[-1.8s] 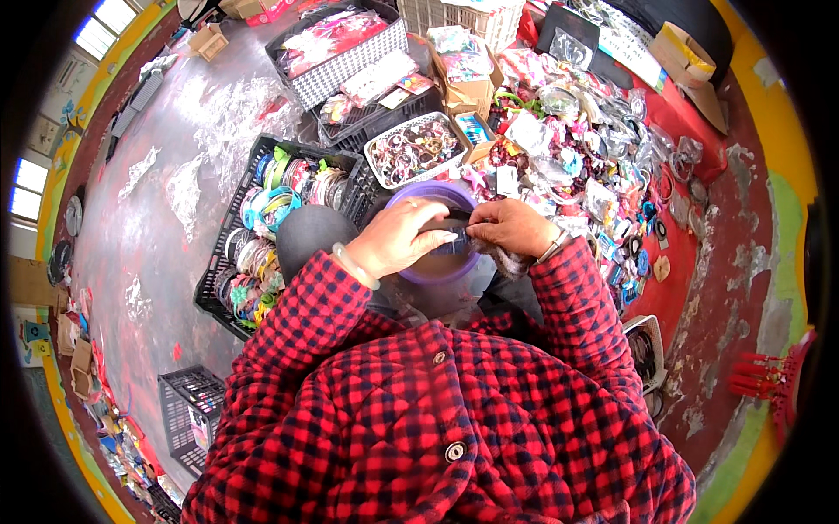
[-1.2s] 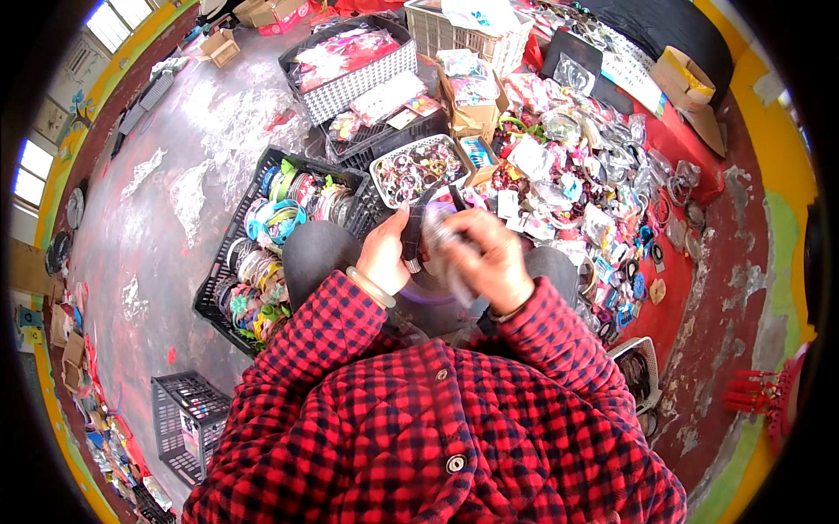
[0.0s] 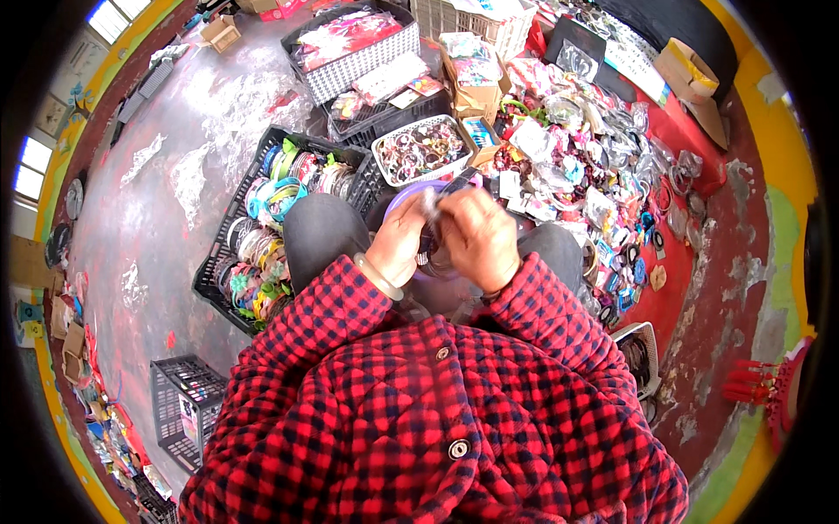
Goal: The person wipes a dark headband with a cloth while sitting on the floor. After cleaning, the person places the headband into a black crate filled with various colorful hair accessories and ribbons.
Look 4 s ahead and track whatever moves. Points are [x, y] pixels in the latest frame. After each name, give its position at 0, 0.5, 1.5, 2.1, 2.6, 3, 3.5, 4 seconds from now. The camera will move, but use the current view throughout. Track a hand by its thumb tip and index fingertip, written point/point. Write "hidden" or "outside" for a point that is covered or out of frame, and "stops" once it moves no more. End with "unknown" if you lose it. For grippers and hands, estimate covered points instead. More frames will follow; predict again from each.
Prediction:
dark plaid headband: [446, 194] [455, 209] [453, 224] [452, 228] [448, 202] [407, 232] [386, 227] [443, 226]
grey wiping cloth: [439, 229] [507, 203] [480, 213] [475, 219] [503, 212] [496, 242] [464, 264] [484, 247]
left hand: [425, 190]/[442, 193] [458, 242]/[460, 223] [454, 253]/[461, 241] [451, 255]/[458, 240] [446, 246]/[450, 236] [353, 174]/[377, 190] [365, 176]/[397, 187] [425, 226]/[427, 197]
right hand: [446, 217]/[445, 208] [510, 184]/[512, 174] [478, 198]/[480, 194] [473, 206]/[473, 200] [504, 184]/[503, 185] [490, 206]/[484, 204] [462, 225]/[444, 217] [494, 201]/[471, 202]

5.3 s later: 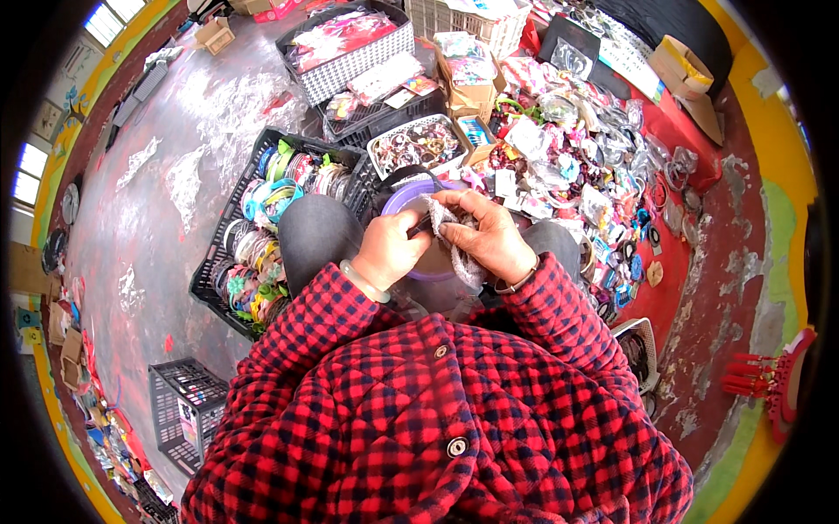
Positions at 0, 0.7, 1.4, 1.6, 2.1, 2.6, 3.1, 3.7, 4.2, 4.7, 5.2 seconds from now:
dark plaid headband: [419, 220] [425, 222] [433, 209] [426, 205] [427, 177] [410, 187] [416, 220] [439, 214] [449, 219] [426, 229] [427, 231]
grey wiping cloth: [458, 246] [451, 244] [500, 222] [476, 219] [445, 258] [541, 206] [458, 226] [498, 214] [496, 213] [437, 227] [449, 247]
left hand: [425, 232]/[426, 226] [436, 231]/[426, 231] [438, 229]/[416, 233] [427, 228]/[419, 224] [424, 234]/[422, 234] [418, 206]/[416, 209] [404, 196]/[421, 196] [420, 210]/[433, 217] [445, 249]/[449, 235] [439, 244]/[441, 231] [437, 247]/[437, 236]
right hand: [443, 229]/[437, 199] [442, 208]/[450, 205] [516, 172]/[506, 175] [488, 183]/[476, 182] [435, 222]/[445, 215] [546, 180]/[545, 176] [457, 208]/[460, 192] [503, 183]/[503, 179] [493, 174]/[494, 171] [445, 223]/[441, 214] [447, 222]/[442, 212]

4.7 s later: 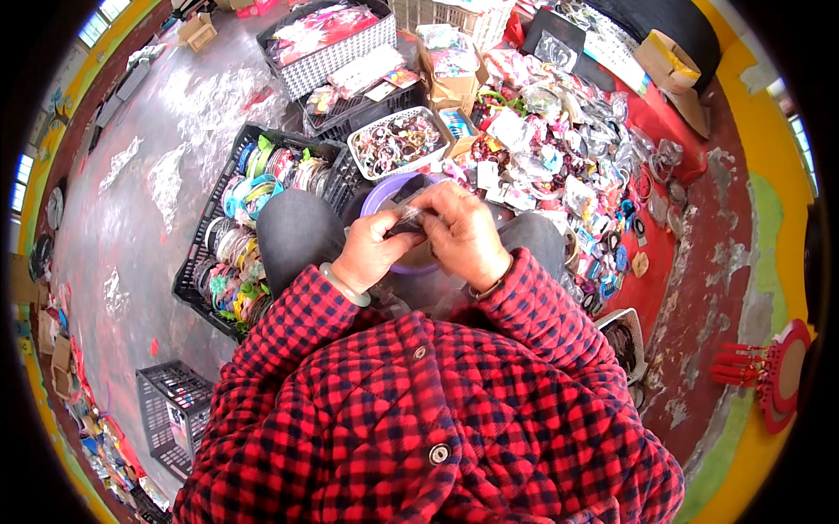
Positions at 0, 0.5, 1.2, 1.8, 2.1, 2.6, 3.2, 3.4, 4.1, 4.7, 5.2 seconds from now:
dark plaid headband: [406, 223] [407, 224] [434, 220] [403, 225] [416, 227] [380, 208] [396, 205] [388, 205] [356, 189] [348, 198] [367, 195]
grey wiping cloth: [417, 220] [429, 241] [456, 211] [415, 223] [438, 230] [480, 223] [448, 271] [448, 266] [388, 181] [402, 206] [432, 244]
left hand: [420, 238]/[422, 224] [418, 241]/[418, 229] [423, 253]/[424, 240] [417, 241]/[416, 225] [422, 247]/[419, 232] [359, 180]/[379, 177] [384, 190]/[416, 192] [377, 191]/[402, 191] [370, 197]/[392, 188] [362, 196]/[392, 190] [348, 181]/[380, 169]
right hand: [426, 216]/[421, 207] [427, 215]/[423, 205] [452, 183]/[452, 175] [427, 214]/[426, 205] [433, 205]/[430, 197] [472, 186]/[464, 176] [414, 246]/[407, 248] [416, 234]/[408, 232] [394, 236]/[377, 206] [396, 255]/[381, 228] [434, 191]/[424, 189]

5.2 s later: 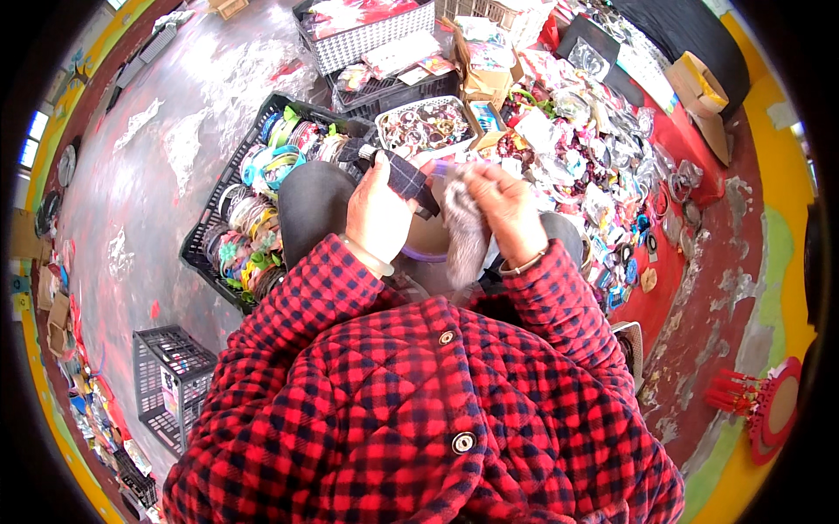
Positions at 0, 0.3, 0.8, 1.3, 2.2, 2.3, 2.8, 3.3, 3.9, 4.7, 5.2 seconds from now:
dark plaid headband: [397, 174] [375, 164] [375, 167] [396, 160] [392, 175] [402, 177] [382, 172] [334, 164] [358, 150] [402, 126] [358, 178]
grey wiping cloth: [463, 229] [420, 162] [432, 177] [448, 157] [463, 213] [458, 162] [413, 205] [449, 216] [429, 216] stops
left hand: [379, 158]/[412, 150] [393, 168]/[417, 165] [383, 167]/[416, 163] [400, 161]/[429, 156] [371, 150]/[406, 147] [384, 154]/[417, 150] [367, 159]/[406, 160] [301, 141]/[342, 135] [369, 163]/[388, 152] [370, 183]/[384, 179] [367, 217]/[377, 216]
right hand: [467, 177]/[456, 174] [419, 209]/[407, 180] [428, 225]/[416, 196] [446, 190]/[440, 160] [459, 197]/[449, 172] [460, 178]/[453, 147] [407, 236]/[396, 218] [464, 199]/[447, 190] [441, 163]/[438, 161] [417, 144]/[414, 141] [387, 193]/[382, 184]

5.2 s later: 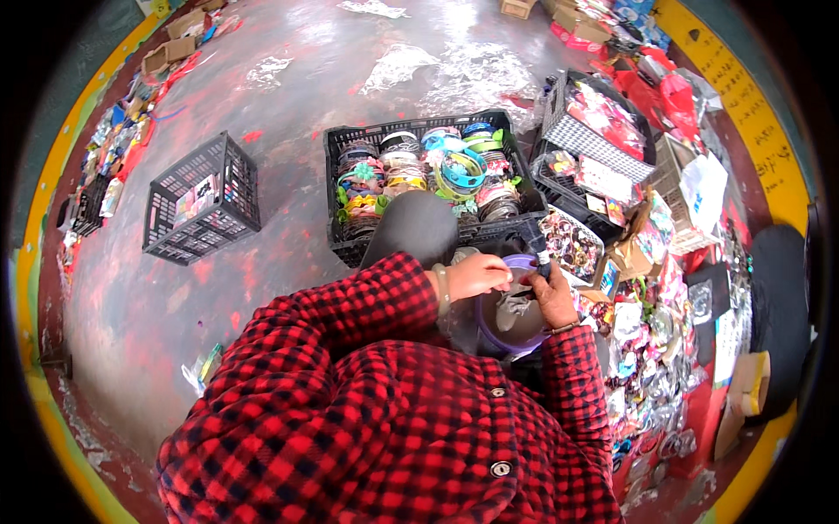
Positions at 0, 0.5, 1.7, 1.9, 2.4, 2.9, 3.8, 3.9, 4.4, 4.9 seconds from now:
dark plaid headband: [524, 242] [529, 234] [520, 239] [486, 215] [403, 162] [389, 132] [392, 143] [393, 144] [404, 137] [422, 125]
left hand: [509, 274]/[512, 279] [445, 247]/[458, 256] [382, 161]/[399, 157] [380, 155]/[395, 159] [326, 151]/[335, 156] [353, 204]/[353, 204] [368, 214]/[366, 212] [367, 212]/[365, 211] [368, 223]/[368, 217] [363, 236]/[367, 223]
right hand: [532, 273]/[532, 263] [548, 250]/[537, 247] [549, 239]/[545, 233] [518, 215]/[515, 211] [419, 152]/[422, 148] [397, 129]/[403, 129] [414, 131]/[415, 128] [415, 132]/[416, 128] [426, 128]/[428, 125] [443, 120]/[444, 118]

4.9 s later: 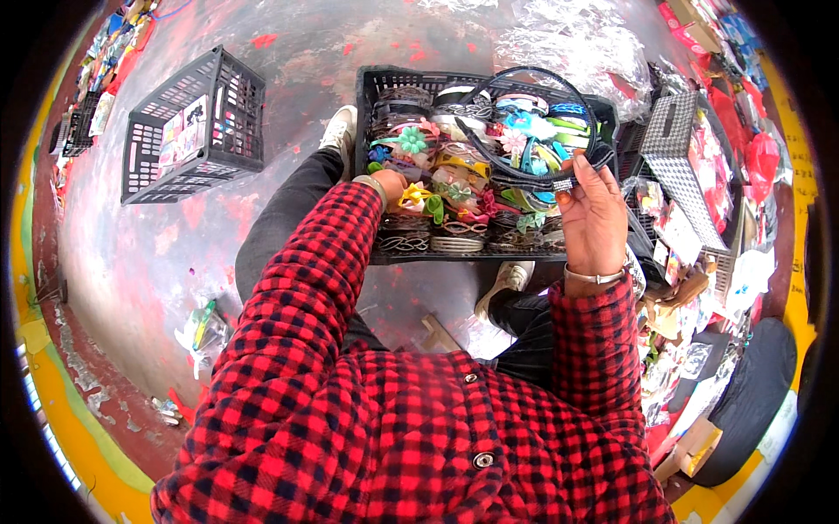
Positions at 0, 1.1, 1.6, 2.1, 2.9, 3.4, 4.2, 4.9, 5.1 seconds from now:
dark plaid headband: [544, 147] [537, 152] [568, 173] [562, 173] [504, 155] [472, 160] [453, 179] [448, 178] [454, 172]
left hand: [394, 210]/[402, 189] [424, 204]/[430, 197] [461, 188]/[458, 167] [455, 191]/[450, 175] [462, 183]/[452, 173] [450, 198]/[454, 184] [444, 208]/[452, 196] [446, 211]/[448, 196] [447, 208]/[453, 189]
right hand: [582, 163]/[583, 153] [577, 154]/[575, 150] [612, 191]/[610, 175] [603, 190]/[601, 177] [527, 175]/[537, 159] [491, 169]/[498, 153] [479, 194]/[479, 188] [467, 191]/[468, 183] [477, 188]/[480, 180]

